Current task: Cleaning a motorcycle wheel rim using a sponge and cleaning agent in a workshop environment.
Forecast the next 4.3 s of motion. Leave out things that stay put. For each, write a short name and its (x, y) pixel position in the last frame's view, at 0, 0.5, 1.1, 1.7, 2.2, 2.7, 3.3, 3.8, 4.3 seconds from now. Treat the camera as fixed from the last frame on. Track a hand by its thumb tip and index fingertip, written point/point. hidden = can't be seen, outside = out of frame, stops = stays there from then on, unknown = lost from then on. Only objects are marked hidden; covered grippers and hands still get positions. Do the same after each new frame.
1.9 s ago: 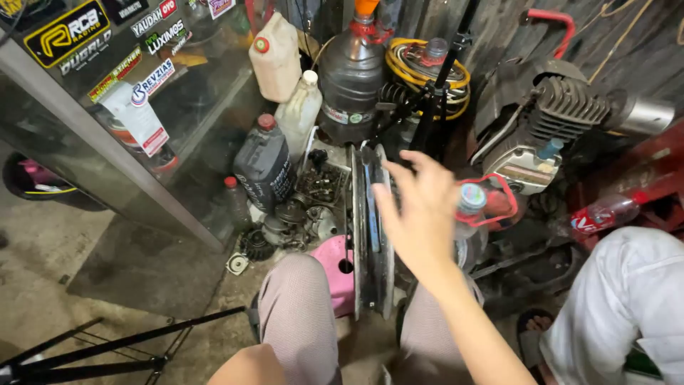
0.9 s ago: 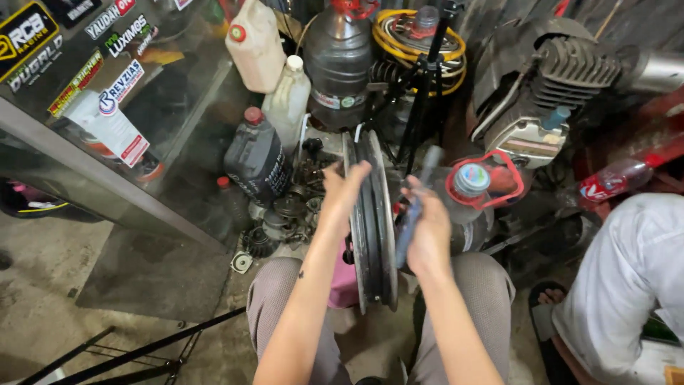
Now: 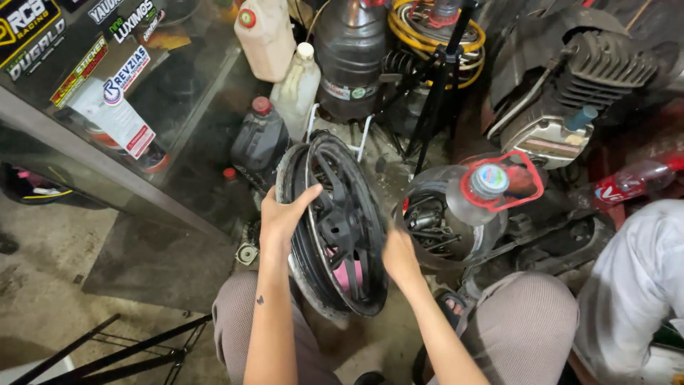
black motorcycle wheel rim: (333, 227) (337, 225) (341, 225) (348, 220) (353, 226) (353, 229) (354, 230) (358, 224) (359, 225)
blue-handled brush: (390, 226) (380, 201) (379, 176) (393, 268) (394, 287) (393, 280) (391, 249) (402, 221) (406, 196)
left hand: (322, 185)/(290, 187) (324, 189)/(298, 185) (331, 188)/(307, 182) (340, 189)/(313, 181) (349, 187)/(301, 176) (347, 194)/(322, 183) (354, 197)/(329, 185) (358, 195)/(333, 184) (359, 198)/(332, 180)
right hand: (386, 240)/(385, 219) (380, 207)/(375, 190) (377, 198)/(374, 176) (388, 285)/(391, 274) (393, 298)/(393, 292) (390, 285)/(388, 286) (388, 266)/(388, 263) (391, 242)/(393, 243) (404, 210)/(407, 209)

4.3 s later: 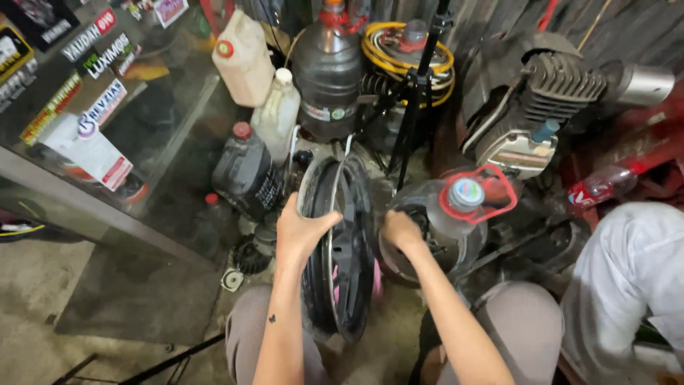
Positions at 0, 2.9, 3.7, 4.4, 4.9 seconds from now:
blue-handled brush: (385, 213) hidden hidden (372, 233) (374, 228)

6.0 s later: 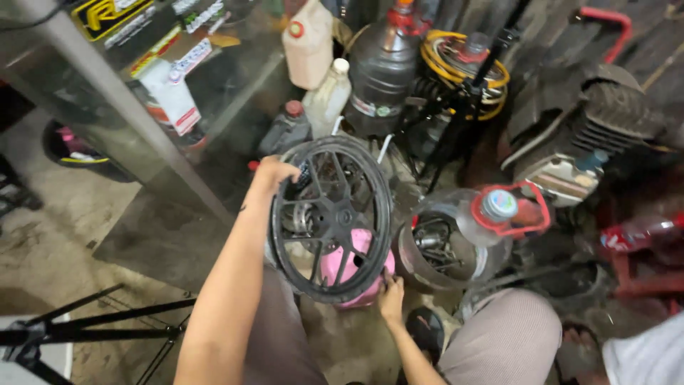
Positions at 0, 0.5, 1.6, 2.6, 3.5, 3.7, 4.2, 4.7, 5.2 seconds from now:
black motorcycle wheel rim: (330, 219) (342, 219) (351, 221) (347, 222) (345, 222) (348, 221) (348, 220) (354, 218) (350, 228)
blue-handled brush: (386, 278) (378, 280) (371, 295) stops
left hand: (296, 178)/(292, 170) (310, 180)/(301, 148) (324, 177)/(316, 150) (332, 173)/(320, 154) (322, 177)/(313, 156) (325, 179)/(314, 156) (320, 175)/(314, 158) (324, 172)/(322, 160) (332, 184)/(324, 165)
right hand: (382, 281)/(386, 264) (376, 281)/(379, 267) (351, 179)/(357, 153) (66, 363)/(45, 359) (372, 168)/(365, 160) (370, 204)/(367, 200) (364, 205)/(363, 198) (279, 181)/(274, 158) outside/(85, 365)

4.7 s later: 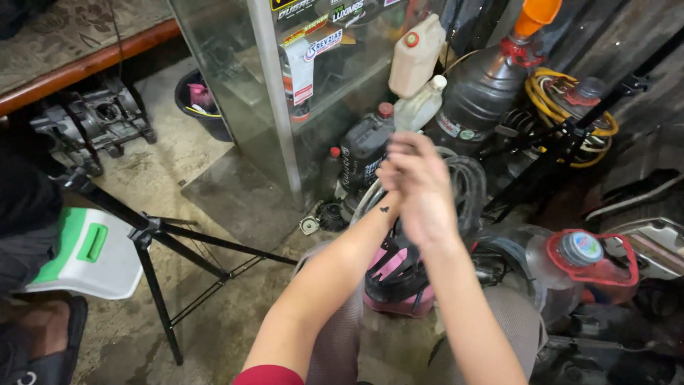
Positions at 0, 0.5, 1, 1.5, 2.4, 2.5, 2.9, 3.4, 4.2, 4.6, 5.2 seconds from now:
black motorcycle wheel rim: (424, 222) (419, 230) (418, 228) (415, 227) (417, 228) (417, 227) (414, 227) (404, 224) (399, 221) (396, 226) (406, 224)
left hand: (409, 171)/(409, 160) (415, 183)/(411, 165) (412, 182)/(407, 158) (407, 181)/(403, 159) (419, 181)/(404, 160) (420, 181)/(404, 159) (412, 180)/(400, 160) (392, 173)/(389, 153) (384, 181)/(375, 161) (385, 186)/(377, 156) (394, 182)/(393, 162)
right hand: (394, 155)/(394, 135) (216, 274)/(210, 253) (256, 262)/(248, 239) (258, 259)/(249, 238) (266, 256)/(257, 235) (266, 257)/(257, 234) (268, 258)/(261, 236) (417, 222)/(437, 201) outside outside outside

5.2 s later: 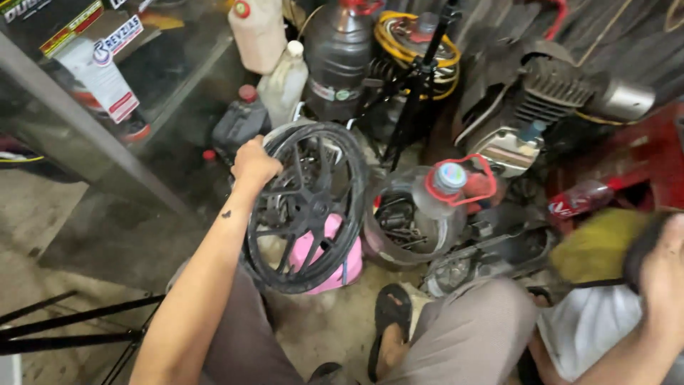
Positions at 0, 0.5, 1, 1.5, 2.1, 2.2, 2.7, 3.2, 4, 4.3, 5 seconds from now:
yellow and dark grey cloth: (609, 249) (345, 198) (352, 207) (348, 194) (308, 197) (305, 197) (317, 199) (340, 204) (348, 218) (332, 199) (335, 208)
left hand: (274, 170)/(267, 149) (277, 170)/(266, 141) (281, 169)/(266, 137) (280, 165)/(269, 135) (278, 163)/(268, 135) (277, 163)/(267, 135) (277, 166)/(265, 137) (281, 163)/(270, 137) (274, 157)/(268, 133) (278, 157)/(268, 131) (273, 154)/(268, 134)
right hand: (682, 221)/(671, 214) (350, 169)/(355, 172) (351, 177)/(357, 180) (372, 186)/(367, 180) (315, 179)/(320, 161) (316, 180)/(325, 162) (337, 193)/(343, 191) (333, 175)/(346, 177) (347, 200)/(348, 188) (326, 189)/(322, 176) (334, 207)/(325, 191)

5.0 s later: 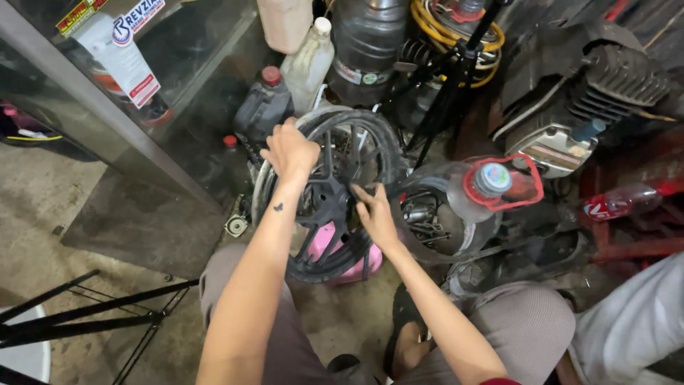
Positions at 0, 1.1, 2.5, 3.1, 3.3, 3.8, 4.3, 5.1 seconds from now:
yellow and dark grey cloth: (361, 205) (349, 214) (344, 209) (347, 247) (361, 258) (452, 344) (423, 347) (324, 208)
left hand: (300, 147)/(295, 124) (298, 144)/(292, 123) (303, 142)/(290, 122) (301, 139)/(285, 125) (298, 143)/(286, 124) (299, 148)/(289, 125) (312, 146)/(286, 124) (332, 132)/(298, 121)
right hand: (360, 204)/(351, 186) (336, 229)/(333, 208) (335, 223)/(329, 204) (362, 224)/(356, 208) (386, 240)/(371, 221) outside (407, 330)/(401, 314) (314, 229)/(310, 217)

